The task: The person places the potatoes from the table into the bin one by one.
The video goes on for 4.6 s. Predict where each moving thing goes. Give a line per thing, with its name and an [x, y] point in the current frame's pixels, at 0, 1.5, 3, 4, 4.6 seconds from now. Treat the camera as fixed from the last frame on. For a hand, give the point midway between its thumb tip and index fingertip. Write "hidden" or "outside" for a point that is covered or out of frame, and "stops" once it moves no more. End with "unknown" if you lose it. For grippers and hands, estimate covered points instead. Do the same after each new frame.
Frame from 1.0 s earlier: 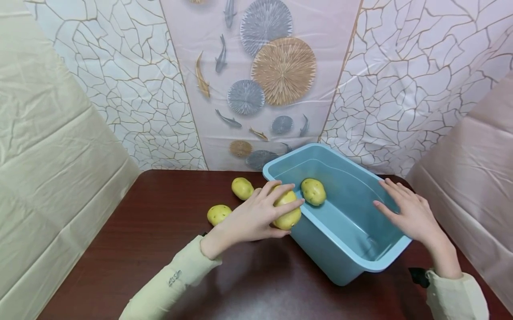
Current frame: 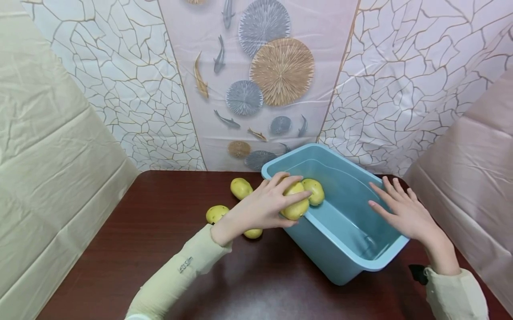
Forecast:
large yellow potato: [294, 200] [314, 184] [315, 169] [317, 170] [318, 172]
left hand: [308, 206] [328, 192] [327, 176] stops

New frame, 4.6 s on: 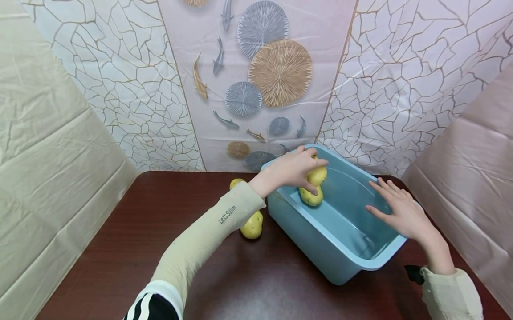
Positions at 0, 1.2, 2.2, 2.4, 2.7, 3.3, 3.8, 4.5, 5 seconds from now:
large yellow potato: [316, 172] [344, 245] stops
left hand: [328, 178] [320, 176] [308, 186] [307, 187] [303, 189] [295, 194] [285, 198] [274, 200] [266, 200]

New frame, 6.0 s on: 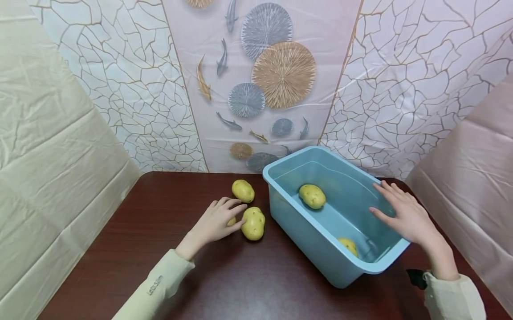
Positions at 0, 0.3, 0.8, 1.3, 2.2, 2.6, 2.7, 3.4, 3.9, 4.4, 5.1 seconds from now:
left hand: [251, 212] [247, 213] [240, 215] [237, 216] [239, 219] [240, 221] unknown

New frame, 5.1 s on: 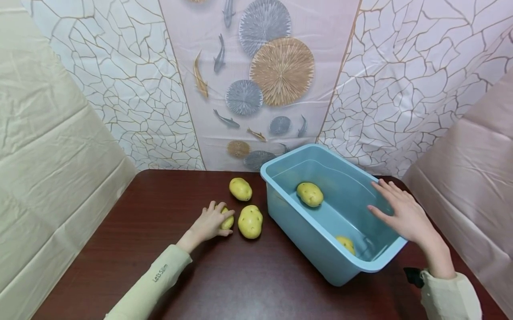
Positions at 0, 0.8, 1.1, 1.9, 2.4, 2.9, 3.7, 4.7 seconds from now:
oval yellow potato: [224, 219] [221, 218] [220, 219] [223, 220] [225, 222] [227, 222] [234, 222] [241, 223]
left hand: [239, 221] [236, 220] [235, 221] [238, 222] [240, 223] [243, 223] [250, 222] [257, 222]

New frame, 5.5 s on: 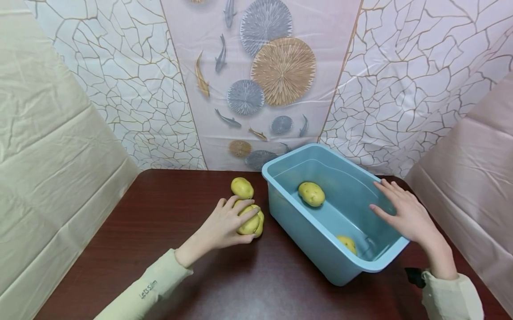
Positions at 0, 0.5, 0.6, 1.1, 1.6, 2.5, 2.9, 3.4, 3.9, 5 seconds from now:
oval yellow potato: [247, 220] [249, 219] [249, 218] [254, 215] [261, 212] [276, 205] [280, 201] [285, 196] [291, 190] [303, 179]
left hand: [262, 220] [265, 218] [265, 217] [270, 216] [277, 213] [293, 208] [298, 205] [304, 200] [309, 194] [319, 184]

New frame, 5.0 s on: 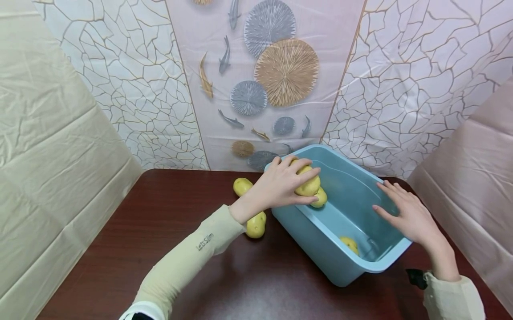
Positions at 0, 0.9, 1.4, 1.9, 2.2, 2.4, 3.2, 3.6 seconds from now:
oval yellow potato: [305, 180] [311, 169] [310, 164] [310, 162] [311, 161] stops
left hand: [322, 184] [326, 174] [325, 169] stops

